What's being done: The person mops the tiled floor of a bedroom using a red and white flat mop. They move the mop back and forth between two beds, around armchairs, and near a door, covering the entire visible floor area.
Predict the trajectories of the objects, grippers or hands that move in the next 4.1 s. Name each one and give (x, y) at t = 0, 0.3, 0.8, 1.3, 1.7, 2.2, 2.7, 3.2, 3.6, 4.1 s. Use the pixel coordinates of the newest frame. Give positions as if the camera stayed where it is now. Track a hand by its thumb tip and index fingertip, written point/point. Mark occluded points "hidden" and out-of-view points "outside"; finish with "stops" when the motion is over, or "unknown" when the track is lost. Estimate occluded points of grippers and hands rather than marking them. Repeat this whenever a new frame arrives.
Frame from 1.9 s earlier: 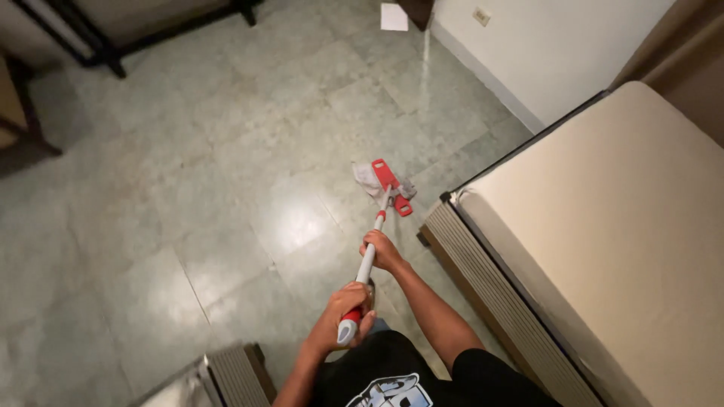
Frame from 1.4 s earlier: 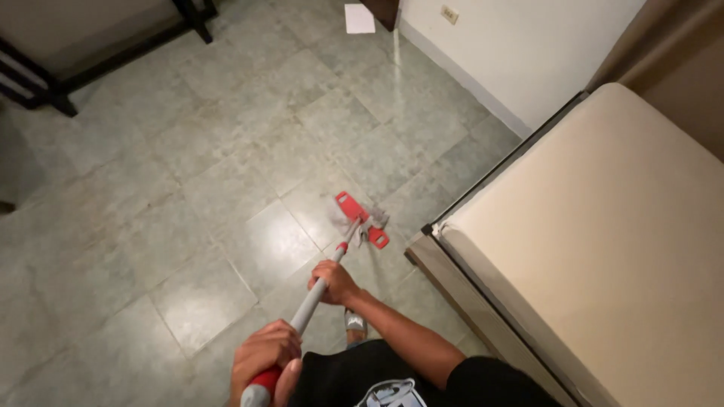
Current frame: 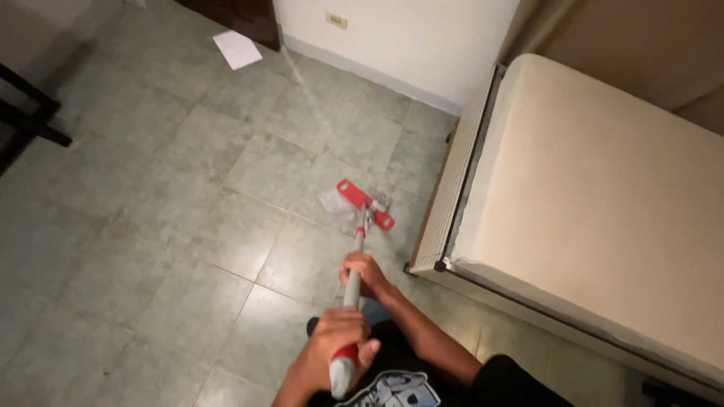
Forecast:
red and white flat mop: (360, 233) (375, 190) (424, 115) (418, 83) (375, 70) (379, 71) (276, 58) (180, 76) (238, 44) (253, 21)
left hand: (379, 339)/(357, 354) (379, 265)/(361, 281) (436, 177)/(424, 182) (429, 120)/(422, 132) (431, 115)/(420, 123) (397, 109)/(383, 119) (288, 87)/(275, 98) (247, 99)/(237, 111) (286, 53)/(280, 59) (263, 16)/(266, 34)
right hand: (342, 270)/(348, 278) (353, 234)/(360, 237) (398, 168)/(399, 168) (385, 140)/(387, 144) (361, 125)/(372, 131) (366, 126)/(366, 127) (274, 119)/(277, 123) (212, 128)/(221, 130) (264, 90)/(265, 94) (263, 82)/(270, 83)

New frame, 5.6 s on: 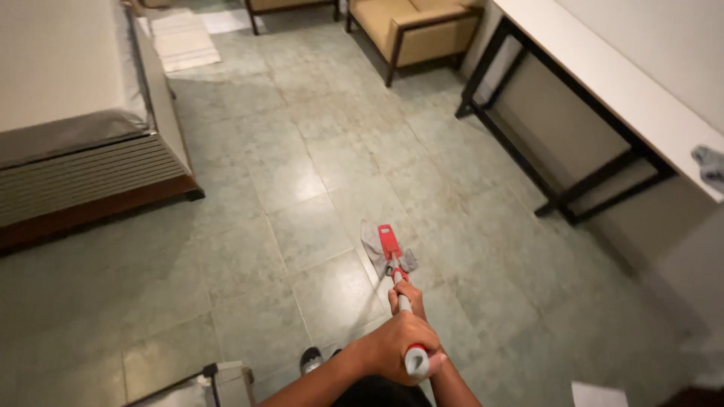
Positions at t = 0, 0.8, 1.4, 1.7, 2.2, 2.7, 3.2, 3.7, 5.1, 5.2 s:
red and white flat mop: (398, 275) (442, 280) outside outside outside outside (355, 332) (350, 274) (270, 163) (266, 156)
left hand: (440, 356)/(416, 359) (495, 381)/(479, 397) outside outside outside outside outside (417, 349)/(411, 374) (303, 209)/(290, 219) (300, 197)/(288, 210)
right hand: (390, 288)/(396, 301) (408, 308)/(415, 310) outside outside outside outside (361, 374)/(359, 377) (344, 318)/(340, 320) (282, 210)/(275, 213) (268, 203)/(275, 210)

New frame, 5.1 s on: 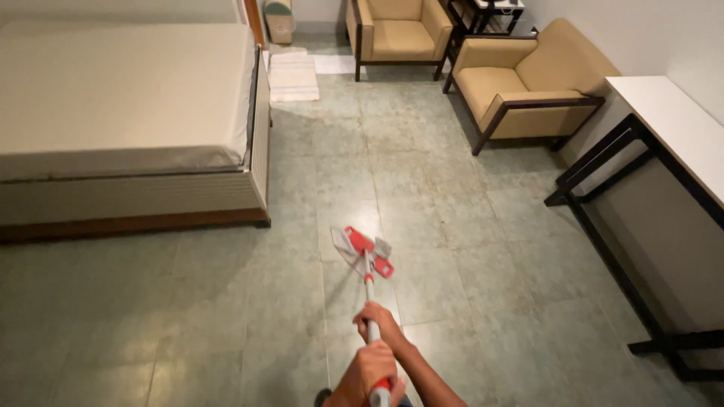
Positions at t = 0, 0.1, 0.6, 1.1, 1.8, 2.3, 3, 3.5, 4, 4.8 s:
red and white flat mop: (369, 278) (368, 273) (372, 205) (387, 161) (378, 113) (361, 94) (358, 61) (379, 46) (363, 18) (337, 19)
left hand: (403, 374)/(386, 385) (405, 363)/(387, 374) (386, 260)/(372, 271) (408, 192)/(396, 201) (403, 138)/(391, 144) (369, 121)/(359, 121) (356, 46)/(345, 52) (378, 55)/(370, 56) outside (304, 3)/(299, 6)
right hand: (362, 320)/(355, 324) (353, 316)/(356, 322) (361, 252)/(357, 253) (372, 212)/(369, 211) (369, 149)/(368, 157) (355, 138)/(352, 137) (346, 107)/(344, 104) (365, 91)/(364, 88) (345, 66)/(343, 64) (318, 59)/(318, 58)

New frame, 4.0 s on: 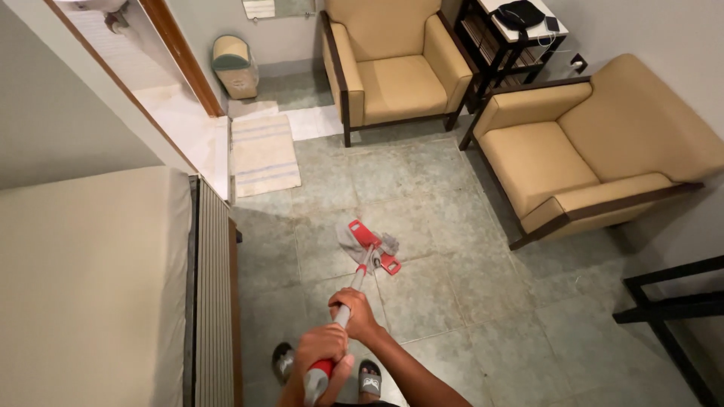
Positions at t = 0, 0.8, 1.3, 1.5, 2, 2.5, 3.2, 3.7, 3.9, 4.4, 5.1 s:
red and white flat mop: (362, 268) (310, 211) (287, 169) (316, 149) (362, 120) (389, 129) (377, 66) (409, 107) (414, 113) (441, 84) (507, 121)
left hand: (355, 354)/(332, 370) (239, 257)/(229, 266) (197, 172)/(181, 185) (239, 150)/(225, 160) (303, 114)/(290, 121) (324, 92)/(311, 94) (321, 8)/(311, 9) (359, 53)/(353, 53) (368, 51)/(364, 54) outside (473, 48)/(466, 45)
right hand: (334, 307)/(330, 307) (288, 247)/(287, 247) (256, 208)/(255, 203) (283, 184)/(283, 180) (330, 159)/(330, 158) (355, 157)/(355, 157) (349, 92)/(350, 88) (390, 130)/(390, 129) (386, 120)/(388, 119) (406, 79)/(410, 76) (473, 132)/(472, 132)

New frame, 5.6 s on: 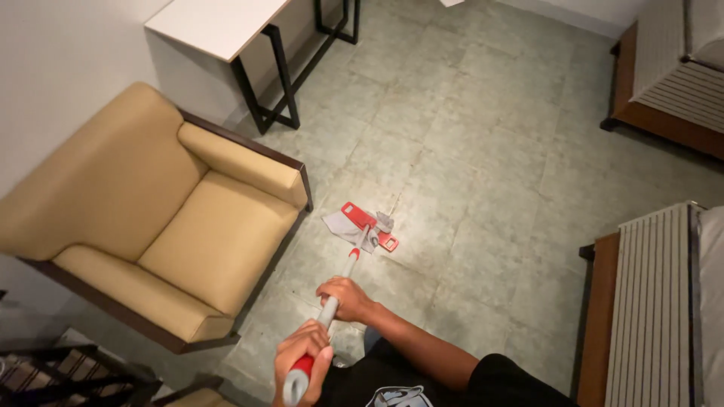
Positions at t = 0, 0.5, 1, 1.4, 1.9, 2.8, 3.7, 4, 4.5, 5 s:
red and white flat mop: (354, 253) (369, 190) (378, 130) (376, 89) (366, 51) outside outside outside outside outside
left hand: (331, 345)/(320, 367) (356, 251)/(346, 269) (368, 151)/(357, 170) (381, 80)/(371, 104) (365, 64)/(356, 78) outside outside outside outside outside
right hand: (321, 298)/(318, 296) (346, 236)/(344, 233) (347, 184)/(343, 183) (347, 146)/(344, 145) (351, 107)/(349, 106) (340, 52)/(341, 59) (378, 19)/(379, 19) outside outside outside

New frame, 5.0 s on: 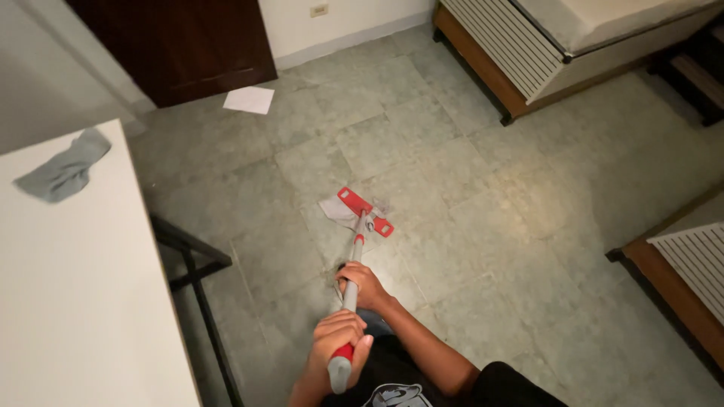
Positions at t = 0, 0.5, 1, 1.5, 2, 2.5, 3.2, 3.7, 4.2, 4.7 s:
red and white flat mop: (359, 239) (372, 139) (351, 102) (335, 66) (302, 41) (335, 14) outside outside outside (364, 2)
left hand: (370, 333)/(355, 353) (372, 200)/(362, 213) (340, 115)/(325, 136) (304, 84)/(292, 94) (255, 37)/(237, 45) (284, 3)/(271, 11) outside outside outside outside
right hand: (339, 279)/(335, 281) (352, 197)/(350, 197) (325, 168)/(320, 163) (317, 121)/(312, 118) (285, 101)/(282, 98) (311, 68)/(310, 65) (310, 19)/(310, 14) (321, 15)/(322, 12) (311, 12)/(312, 10) (340, 42)/(342, 40)

